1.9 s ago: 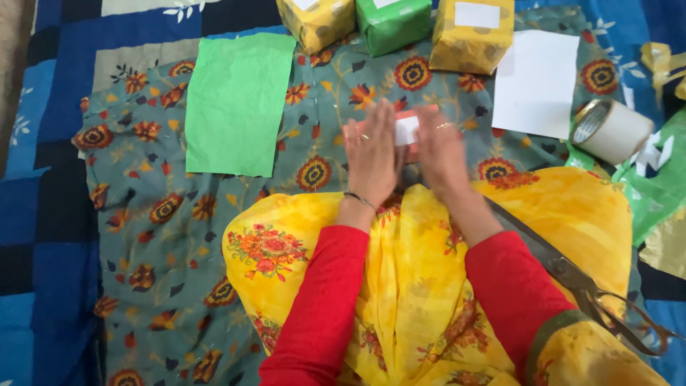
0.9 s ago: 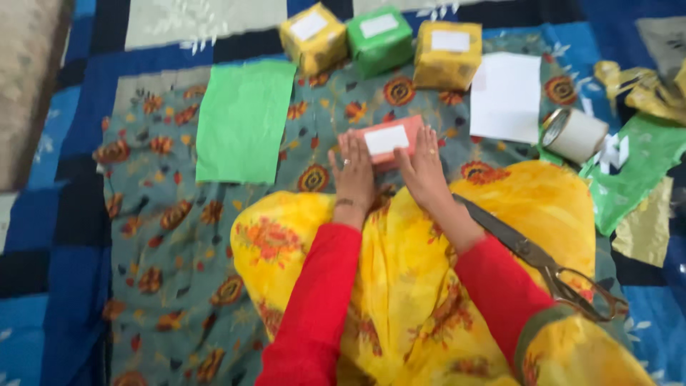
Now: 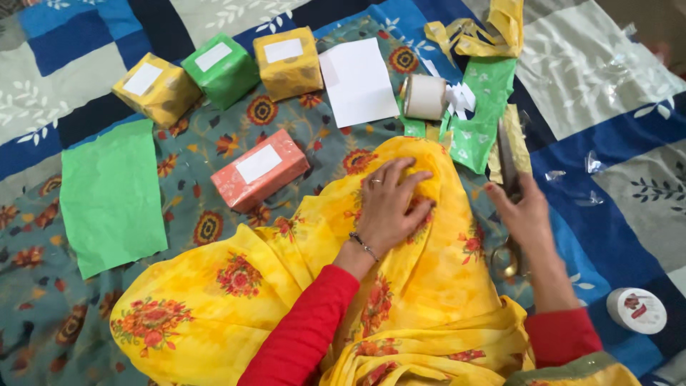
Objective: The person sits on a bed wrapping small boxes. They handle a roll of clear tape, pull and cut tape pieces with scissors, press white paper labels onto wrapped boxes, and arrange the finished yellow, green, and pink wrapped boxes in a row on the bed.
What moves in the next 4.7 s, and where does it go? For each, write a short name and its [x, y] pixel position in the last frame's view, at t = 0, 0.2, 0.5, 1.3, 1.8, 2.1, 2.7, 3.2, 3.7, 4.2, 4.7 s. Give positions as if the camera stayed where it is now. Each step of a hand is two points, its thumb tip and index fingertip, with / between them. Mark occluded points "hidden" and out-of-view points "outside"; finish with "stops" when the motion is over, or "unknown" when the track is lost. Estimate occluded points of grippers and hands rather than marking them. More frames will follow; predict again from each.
pink wrapped box: [259, 170] [259, 170] [259, 170] [226, 156] [231, 165] [230, 166] [243, 173] [243, 173] [240, 169] [236, 166] [233, 163]
larger yellow wrapped box: [288, 63] [288, 63] [288, 63] [290, 76] [284, 116] [285, 117] [271, 128] stops
green wrapping paper sheet: [113, 198] [113, 198] [113, 198] [113, 198] [113, 198] [113, 198] [92, 207] [106, 177] [183, 185] [177, 197] [100, 332]
large metal scissors: [511, 193] [525, 186] hidden hidden hidden [507, 179] stops
left hand: [429, 204]/[426, 175] [418, 176]/[420, 152] [386, 153]/[381, 153] [212, 189]/[197, 150] [225, 198]/[181, 155] [231, 194]/[181, 167] [178, 197]/[144, 184] [66, 194]/[45, 169] [152, 194]/[142, 170] [153, 202]/[125, 180] [77, 373]/[57, 373]
right hand: [488, 189]/[508, 186] [508, 185]/[528, 168] [476, 140]/[479, 132] [301, 98]/[284, 38] [307, 142]/[278, 84] [297, 141]/[318, 97] [251, 182]/[231, 143] [224, 139]/[211, 139] [244, 135]/[252, 83] [253, 152]/[229, 99] [245, 182]/[237, 146]

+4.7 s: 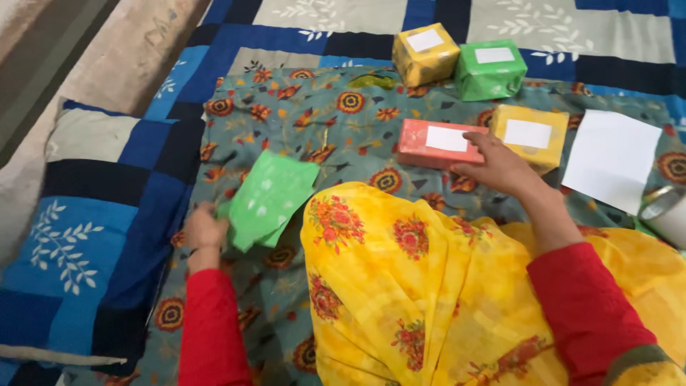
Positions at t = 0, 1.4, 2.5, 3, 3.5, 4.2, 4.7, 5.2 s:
pink wrapped box: [442, 145] [441, 152] [450, 155] [444, 159] [434, 165] [439, 150] stops
larger yellow wrapped box: [527, 138] [524, 139] [521, 141] [517, 143] [516, 150] [532, 109] [537, 127] [533, 139]
smaller yellow wrapped box: [426, 54] [405, 87] [421, 92] stops
green wrapping paper sheet: [268, 199] [261, 227] stops
left hand: [227, 214]/[216, 203] [395, 121]/[375, 80] [441, 179]/[451, 126] [420, 178]/[434, 139] [465, 171]/[448, 126] [485, 128]/[480, 104] [515, 148]/[494, 101] [513, 155]/[507, 105]
right hand: [458, 170]/[468, 136] [504, 163]/[557, 118] [505, 170]/[547, 125] [517, 181]/[541, 114] [514, 168]/[556, 118] [578, 122]/[581, 98] [548, 150]/[574, 111] [562, 138]/[571, 116]

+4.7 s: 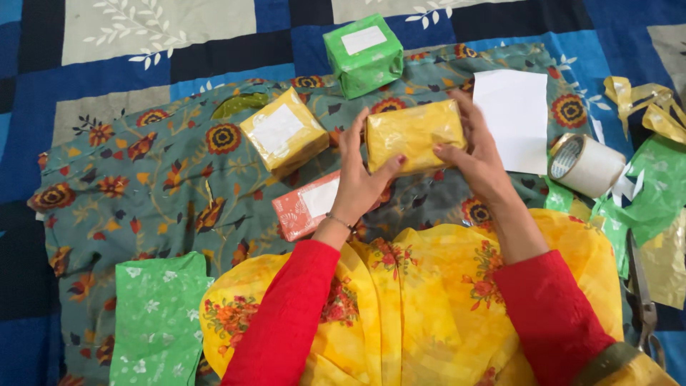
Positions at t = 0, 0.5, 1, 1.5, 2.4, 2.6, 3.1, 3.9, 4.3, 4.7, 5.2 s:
larger yellow wrapped box: [416, 137] [419, 154] [413, 166] [417, 193] hidden outside [386, 248] [402, 142] [381, 114] [336, 109] [286, 110]
smaller yellow wrapped box: [284, 132] [284, 132] [284, 132] [284, 132] [284, 132] [284, 132] [284, 132] [284, 132] [273, 139] [245, 143] [232, 139]
left hand: [403, 159]/[365, 111] [403, 170]/[380, 114] [361, 129]/[378, 147] [400, 239]/[340, 125] [336, 343]/[185, 218] [339, 253]/[228, 139] [330, 188]/[314, 151] [301, 183]/[272, 128] [285, 172]/[223, 117] [238, 174]/[203, 124] [231, 179]/[200, 123]
right hand: [437, 152]/[450, 100] [447, 137]/[450, 103] [444, 150]/[430, 132] [457, 142]/[426, 141] [410, 204]/[428, 108] [385, 188]/[406, 113] [404, 165]/[405, 135] [449, 89]/[434, 89] [430, 88]/[416, 89] [385, 83]/[379, 79] [323, 97]/[322, 87]

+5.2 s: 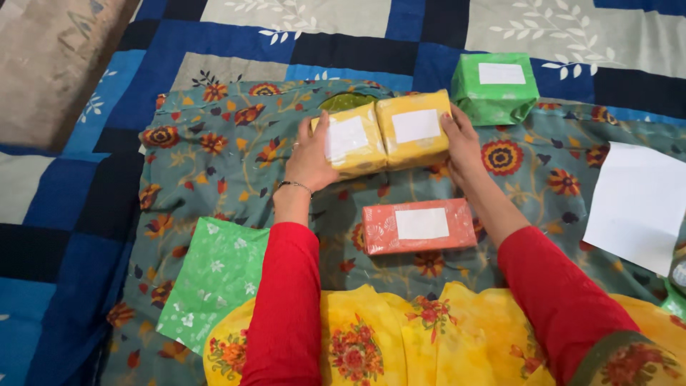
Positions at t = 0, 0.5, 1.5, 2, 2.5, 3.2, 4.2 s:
green wrapped box: [494, 88] [492, 83] [538, 187] [519, 214] [497, 201] [517, 185] [542, 168]
left hand: [331, 174]/[322, 114] [354, 174]/[322, 102] [476, 180]/[430, 114] [484, 229]/[402, 138] [450, 198]/[398, 142] [472, 206]/[421, 164] [474, 208]/[466, 165]
right hand: [443, 120]/[443, 108] [469, 87]/[516, 53] [504, 198]/[609, 121] [495, 191]/[529, 151] [492, 199]/[530, 157] [527, 189]/[528, 158] [556, 179]/[553, 159]

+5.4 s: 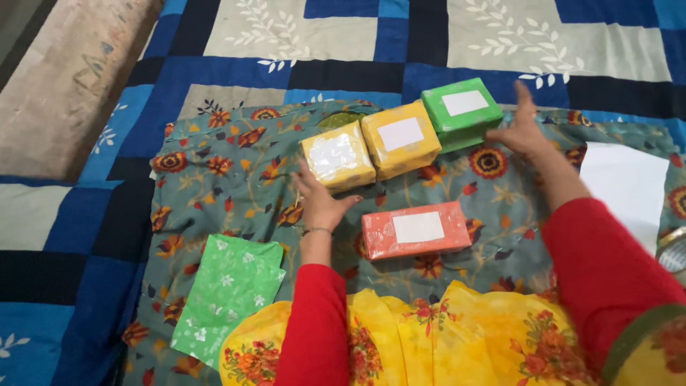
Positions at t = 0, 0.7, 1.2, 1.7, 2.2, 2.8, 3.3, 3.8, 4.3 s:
pink wrapped box: [416, 231] [416, 231] [416, 231] [421, 203] [449, 218] [467, 205] [487, 213] [475, 206] [510, 205]
smaller yellow wrapped box: [338, 158] [297, 144] [296, 147] stops
green wrapped box: [461, 114] [422, 123] [422, 127] [435, 139] stops
left hand: [361, 197]/[296, 157] [334, 168]/[272, 147] [337, 172]/[270, 153] [393, 226]/[353, 194] [414, 232]/[381, 185] [446, 255]/[414, 204] [470, 277]/[443, 218] [446, 264]/[409, 214] [431, 241]/[429, 224]
right hand: [485, 133]/[523, 82] [455, 146]/[453, 122] [451, 154]/[458, 123] [456, 193]/[474, 169] [504, 183]/[506, 159] [544, 200]/[572, 155] [445, 283]/[468, 209] [557, 214]/[574, 155] [517, 215]/[557, 168]

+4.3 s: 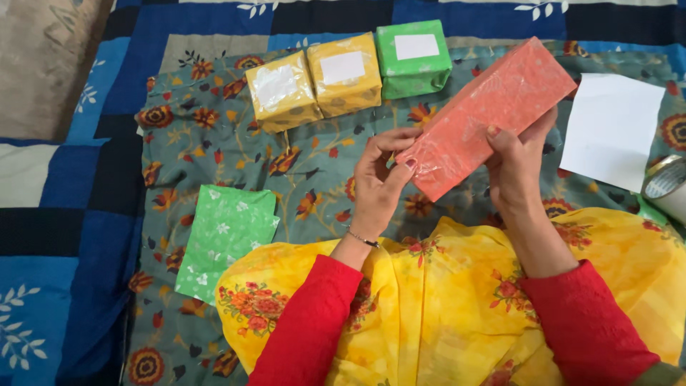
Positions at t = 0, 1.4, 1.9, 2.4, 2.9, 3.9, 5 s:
pink wrapped box: [486, 118] [464, 123] [434, 142] [445, 142] [458, 142] [434, 139] [419, 136]
left hand: [411, 163]/[408, 147] [463, 212]/[417, 114] [455, 182]/[400, 118] [434, 171]/[394, 114] [419, 188]/[390, 129] [362, 129]/[371, 125] [366, 129]/[351, 105]
right hand: [495, 133]/[538, 87] [464, 168]/[480, 104] [420, 172]/[480, 120] [428, 178]/[439, 130] [535, 131]/[524, 81] [499, 109]/[482, 90] [486, 113]/[480, 87]

